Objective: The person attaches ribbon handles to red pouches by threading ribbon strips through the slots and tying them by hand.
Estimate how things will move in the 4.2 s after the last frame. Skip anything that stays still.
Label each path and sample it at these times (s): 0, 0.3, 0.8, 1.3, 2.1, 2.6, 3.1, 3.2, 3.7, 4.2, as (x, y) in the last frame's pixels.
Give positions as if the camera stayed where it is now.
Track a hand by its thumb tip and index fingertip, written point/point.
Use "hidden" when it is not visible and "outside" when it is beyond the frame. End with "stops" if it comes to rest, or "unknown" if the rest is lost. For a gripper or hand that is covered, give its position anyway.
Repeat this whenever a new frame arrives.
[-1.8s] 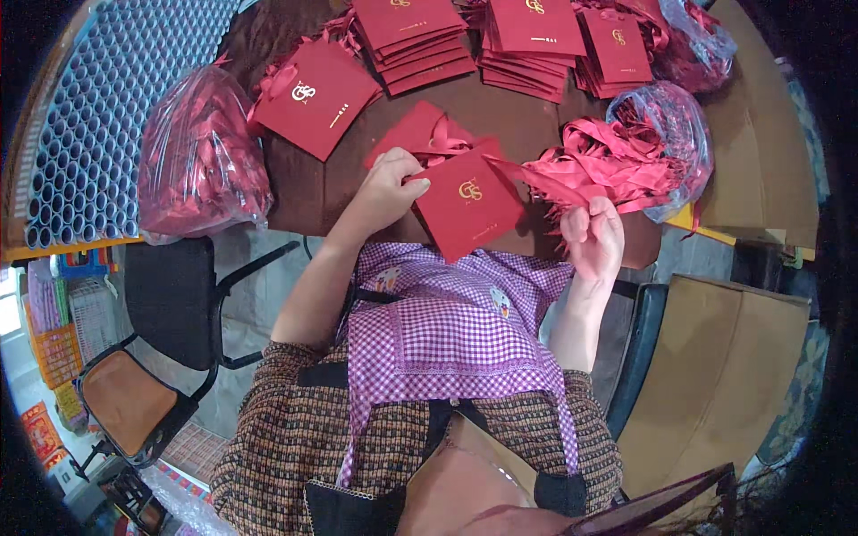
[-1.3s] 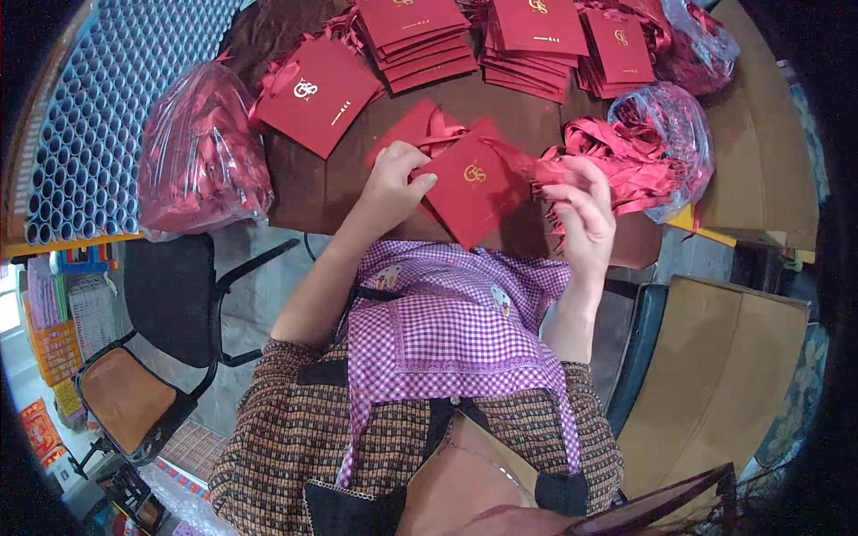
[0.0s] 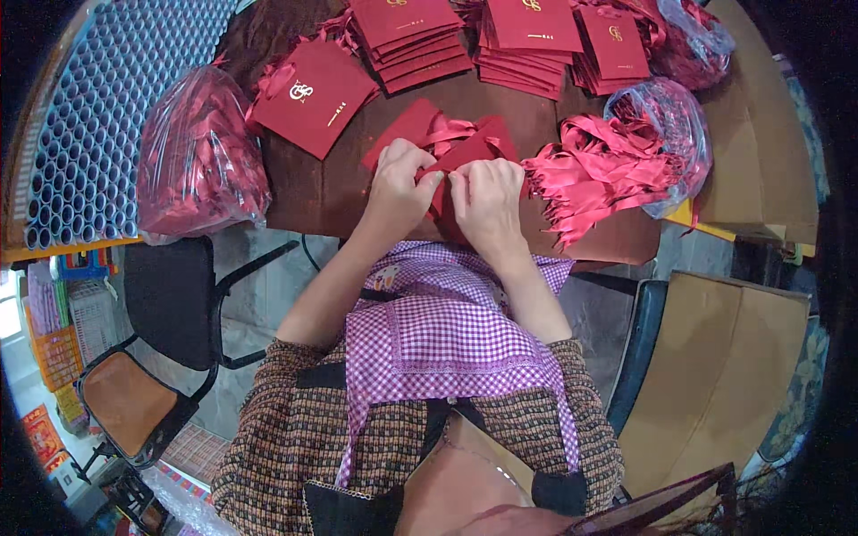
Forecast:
red pouch with gold logo: (463, 181) (463, 182) (466, 182) (484, 223) (478, 227) (478, 230) (474, 234) (474, 235) (473, 234) (457, 212)
red satin ribbon: (495, 145) (494, 148) (496, 150) (488, 246) (475, 242) (476, 245) (474, 245) (473, 246) (493, 164) (448, 166)
left hand: (435, 172)/(427, 163) (435, 175)/(427, 169) (439, 179)/(438, 170) (469, 202)/(471, 194) (462, 208)/(466, 197) (463, 209)/(468, 199) (463, 207)/(469, 198) (462, 206)/(469, 198) (443, 191)/(446, 182) (412, 178)/(413, 165)
right hand: (453, 178)/(464, 177) (449, 180)/(462, 182) (458, 183)/(464, 180) (492, 200)/(487, 194) (479, 199)/(471, 195) (479, 202)/(474, 196) (480, 194)/(482, 197) (480, 192)/(481, 195) (545, 129)/(535, 135) (517, 213)/(519, 177)

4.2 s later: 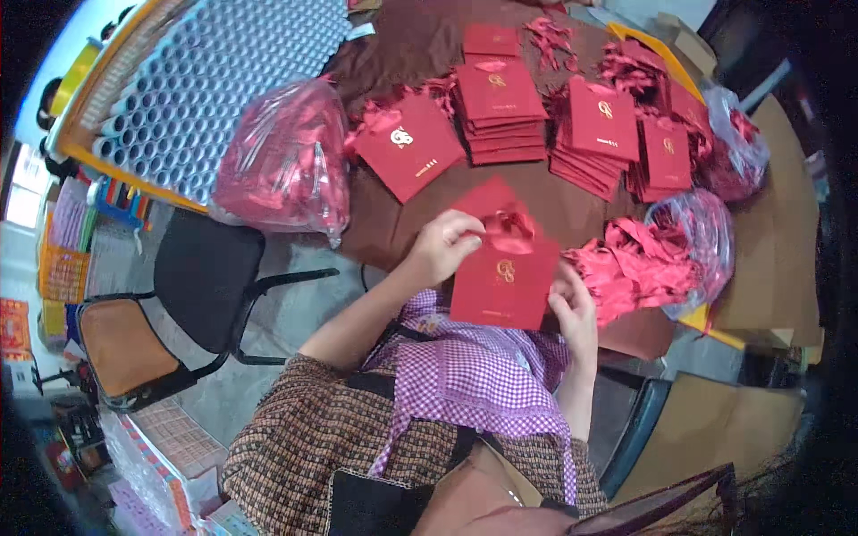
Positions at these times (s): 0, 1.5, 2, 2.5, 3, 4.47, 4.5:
red pouch with gold logo: (504, 281) (402, 142) (405, 135) (402, 143) (406, 149) (413, 126) (413, 126)
red satin ribbon: (507, 240) (384, 114) (389, 109) (387, 125) hidden (390, 100) (390, 100)
stack of red pouches: (410, 146) (410, 146) (410, 149) (418, 162) (424, 172) (419, 154) (419, 154)
left hand: (474, 242)/(478, 232) (403, 175)/(379, 146) (398, 162)/(355, 141) (413, 155)/(373, 135) (416, 164)/(379, 140) (501, 204)/(511, 188) (496, 203)/(506, 188)
right hand: (554, 293)/(562, 262) (438, 184)/(408, 139) (415, 141)/(406, 109) (406, 128)/(395, 104) (405, 136)/(399, 108) (738, 403)/(722, 385) (734, 396)/(718, 379)

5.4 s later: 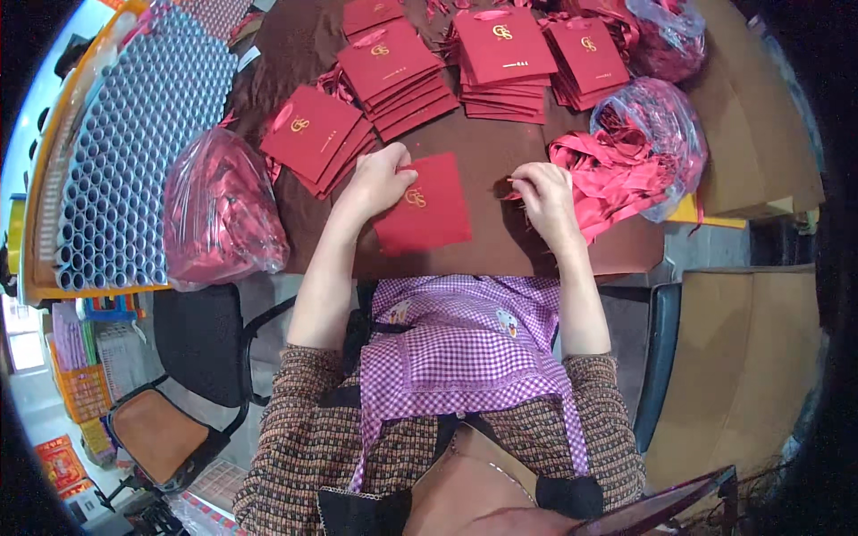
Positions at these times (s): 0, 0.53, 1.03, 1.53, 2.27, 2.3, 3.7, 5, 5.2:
red pouch with gold logo: (421, 205) (425, 213) (436, 219) (439, 223) (440, 224) (441, 224) (448, 238) (466, 239) (470, 239)
red satin ribbon: (515, 192) (519, 197) (524, 197) (525, 199) (524, 200) (525, 200) (463, 204) (425, 182) (439, 201)
left hand: (409, 174)/(400, 168) (405, 186)/(399, 174) (426, 190)/(425, 174) (431, 193)/(430, 180) (434, 194)/(431, 177) (435, 194)/(432, 177) (446, 202)/(452, 185) (363, 162)/(368, 169) (400, 198)/(406, 187)
right hand: (518, 185)/(517, 179) (452, 195)/(455, 188) (452, 191)/(455, 185) (456, 190)/(461, 185) (456, 192)/(463, 188) (456, 192)/(463, 188) (475, 213)/(476, 199) (492, 215)/(491, 194) (491, 210)/(493, 190)

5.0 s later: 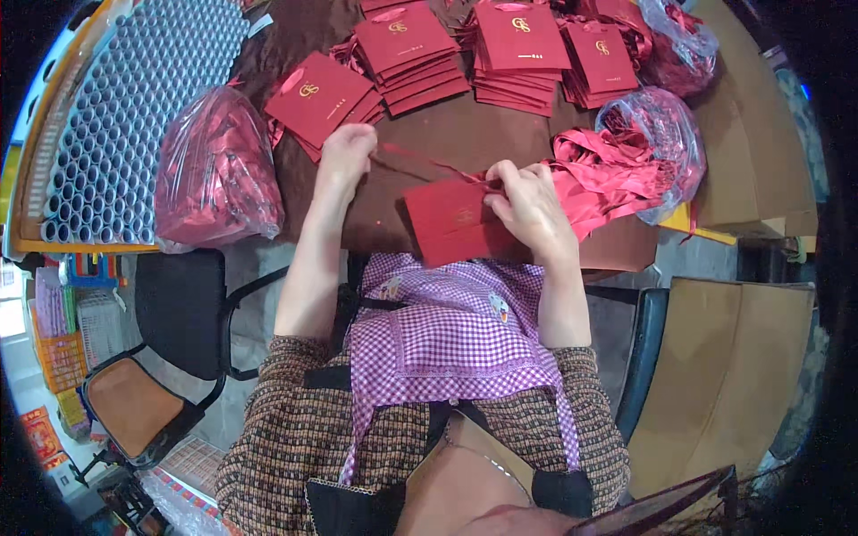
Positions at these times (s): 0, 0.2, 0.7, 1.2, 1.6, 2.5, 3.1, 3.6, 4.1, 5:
red pouch with gold logo: (465, 221) (468, 222) (454, 203) (452, 201) (452, 205) (454, 213) (447, 209) stops
red satin ribbon: (429, 161) (443, 179) (506, 173) (502, 163) (509, 174) (501, 181) stops
left hand: (370, 134)/(373, 142) (404, 172)/(411, 163) (415, 192)/(416, 192) (414, 189)/(416, 177) (411, 188)/(411, 181) (427, 194)/(412, 187) (418, 198)/(415, 177) (420, 199)/(416, 182) (421, 201)/(415, 185) (419, 198)/(420, 189)
right hand: (494, 199)/(496, 178) (494, 194)/(498, 175) (545, 188)/(538, 176) (550, 189)/(543, 163) (564, 189)/(560, 173) (494, 247)/(485, 242) (457, 204)/(456, 195) (445, 198)/(448, 193) (441, 198)/(446, 195) (437, 200)/(446, 201)

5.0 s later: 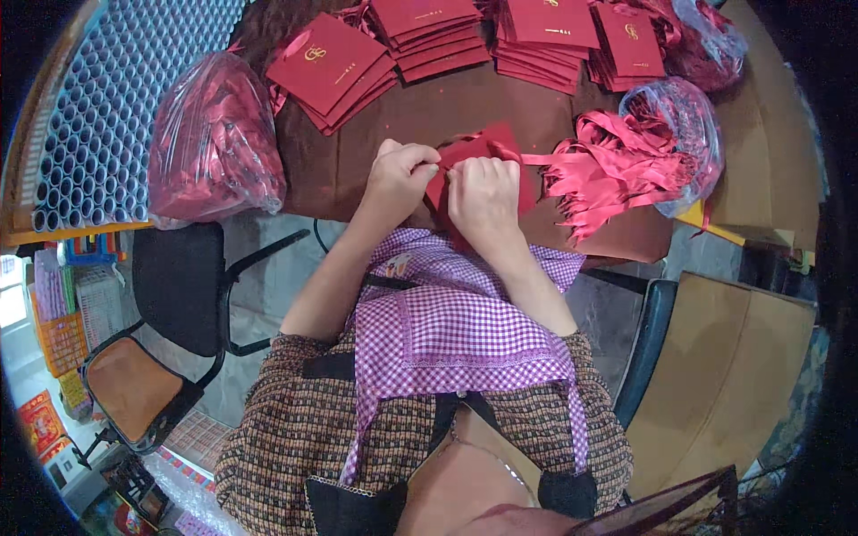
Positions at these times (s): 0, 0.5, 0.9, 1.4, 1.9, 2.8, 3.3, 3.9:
red pouch with gold logo: (457, 184) (461, 181) (463, 184) (465, 183) (473, 180) (485, 174) (520, 202) (537, 211)
red satin ribbon: (516, 155) (515, 156) (513, 151) (516, 154) (512, 148) (498, 128) (493, 130) (540, 145)
left hand: (433, 170)/(433, 160) (436, 167)/(439, 159) (430, 163)/(433, 157) (436, 165)/(437, 158) (448, 171)/(450, 164) (458, 173)/(464, 165) (479, 194)/(493, 182) (490, 183)/(500, 177)
right hand: (452, 173)/(461, 175) (454, 170)/(462, 173) (464, 171)/(473, 174) (463, 171)/(472, 177) (465, 170)/(474, 174) (495, 175)/(501, 163) (505, 184)/(502, 176) (568, 104)/(556, 106)

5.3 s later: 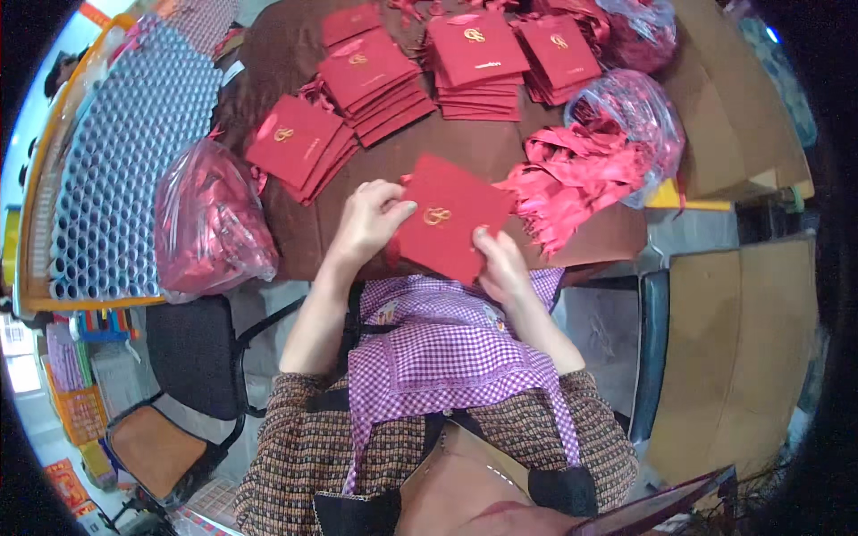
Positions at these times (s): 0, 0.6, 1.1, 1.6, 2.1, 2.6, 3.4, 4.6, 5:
red pouch with gold logo: (452, 218) (406, 230) (411, 232) (411, 242) (414, 245) (425, 257) (427, 257) (439, 244) (437, 248)
red satin ribbon: (395, 247) hidden hidden hidden hidden hidden hidden (407, 195) (412, 197)
red satin ribbon: hidden (464, 195) (446, 185) (488, 201) (492, 207) (494, 211) (436, 220) (406, 234) (376, 202)
left hand: (405, 203)/(397, 197) (377, 206)/(380, 193) (391, 206)/(391, 191) (401, 209)/(398, 195) (405, 212)/(405, 195) (415, 223)/(421, 205) (413, 218)/(415, 214) (356, 200)/(359, 184) (348, 200)/(359, 197)
right hand: (476, 232)/(463, 225) (479, 193)/(477, 183) (454, 187)/(454, 181) (418, 204)/(420, 198) (422, 206)/(425, 202) (429, 208)/(429, 192) (435, 206)/(430, 201) (452, 188)/(450, 184) (451, 193)/(450, 188)

